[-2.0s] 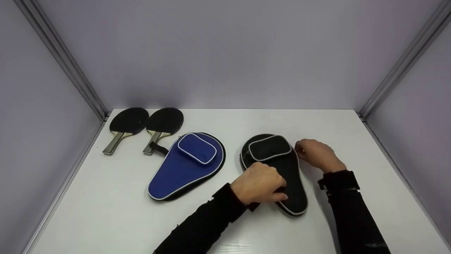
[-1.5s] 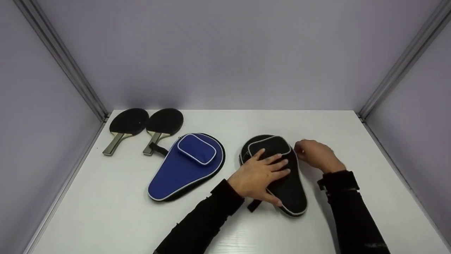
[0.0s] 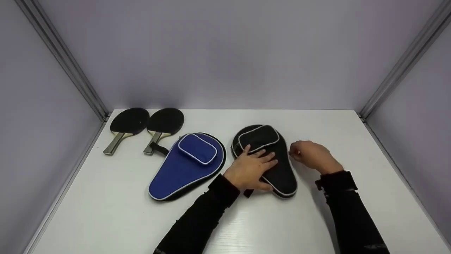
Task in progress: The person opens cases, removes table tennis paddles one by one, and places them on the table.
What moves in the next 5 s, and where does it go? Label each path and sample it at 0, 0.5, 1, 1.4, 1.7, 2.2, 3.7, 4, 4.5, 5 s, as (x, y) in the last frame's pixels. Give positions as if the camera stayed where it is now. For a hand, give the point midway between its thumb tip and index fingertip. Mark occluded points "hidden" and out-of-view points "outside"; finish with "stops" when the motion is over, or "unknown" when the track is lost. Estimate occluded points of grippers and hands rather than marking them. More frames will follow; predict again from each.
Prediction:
black zippered paddle case: (265, 158) (261, 152) (257, 147) (257, 147) (260, 148) (266, 146) stops
left hand: (275, 173) (270, 166) (267, 161) (268, 162) (271, 164) (262, 150) stops
right hand: (292, 155) (290, 157) (292, 163) (296, 167) (300, 163) (305, 153) (312, 170) (313, 176) (307, 174) (312, 175)

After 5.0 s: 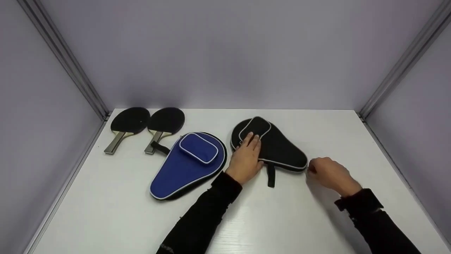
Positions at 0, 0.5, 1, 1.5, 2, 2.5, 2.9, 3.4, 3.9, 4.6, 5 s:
black zippered paddle case: (267, 146) (267, 146) (265, 145) (266, 145) (263, 149) (261, 151) (259, 148) (254, 149) (248, 152) (240, 155) (237, 155)
left hand: (261, 150) (261, 149) (260, 149) (260, 149) (260, 148) (258, 146) (260, 141) (254, 127) (236, 117) (213, 122) (215, 136)
right hand: (313, 174) (303, 177) (291, 168) (287, 142) (286, 156) (278, 156) (273, 149) (261, 157) (260, 157) (269, 158) (264, 160)

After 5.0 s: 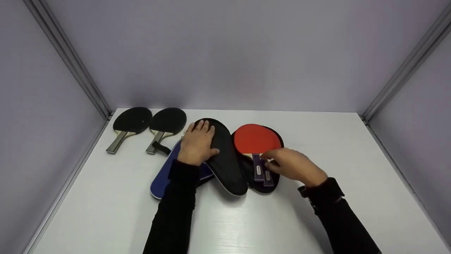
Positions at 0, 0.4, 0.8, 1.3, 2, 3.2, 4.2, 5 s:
red table tennis paddle: (254, 145) (254, 145) (254, 145) (255, 144) (260, 139) (310, 115) (350, 123) (347, 123)
left hand: (216, 137) (224, 144) (226, 144) unknown
right hand: (265, 162) (257, 167) (255, 170) (254, 169) (265, 160) (335, 117) (372, 123) (360, 135)

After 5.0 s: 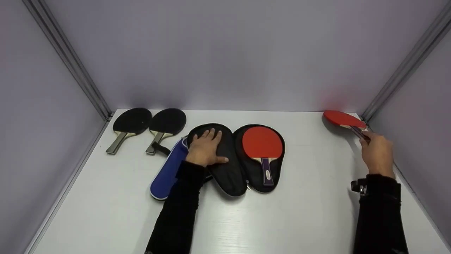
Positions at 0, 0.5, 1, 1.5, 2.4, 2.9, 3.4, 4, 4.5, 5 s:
right hand: (360, 135) (357, 144) (354, 150) (347, 134) (310, 130) (292, 143) (276, 165) (264, 178) (263, 178) (269, 168)

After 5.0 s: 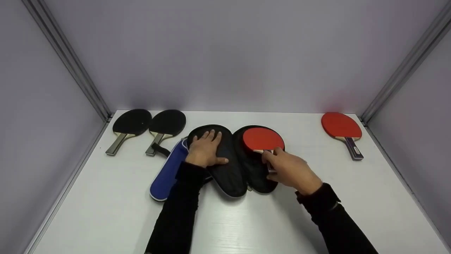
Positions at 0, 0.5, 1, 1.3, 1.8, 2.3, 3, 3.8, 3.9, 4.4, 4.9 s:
red table tennis paddle: (265, 144) (265, 140) (267, 135) (269, 132) (272, 127) (294, 121) (310, 125) (307, 123) (307, 123) (307, 126) (306, 128)
right hand: (268, 169) (269, 153) (273, 143) (280, 135) (292, 130) (312, 124) (325, 128) (319, 135) (319, 137) (315, 147) (314, 152)

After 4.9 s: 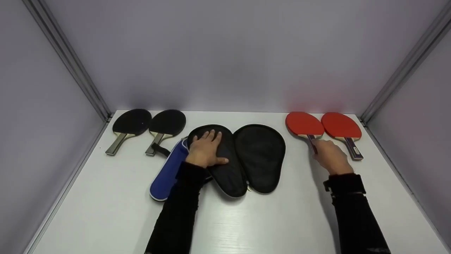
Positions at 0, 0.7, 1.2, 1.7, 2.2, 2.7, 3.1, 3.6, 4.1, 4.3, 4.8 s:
black zippered paddle case: (237, 159) (238, 158) (238, 158) (237, 158) (238, 159) (239, 158) (239, 159) (244, 160) (251, 163) (253, 163) (257, 164)
right hand: (314, 153) (312, 151) (293, 139) (279, 155) (277, 160) (277, 160) (277, 161) (278, 164) (279, 169) stops

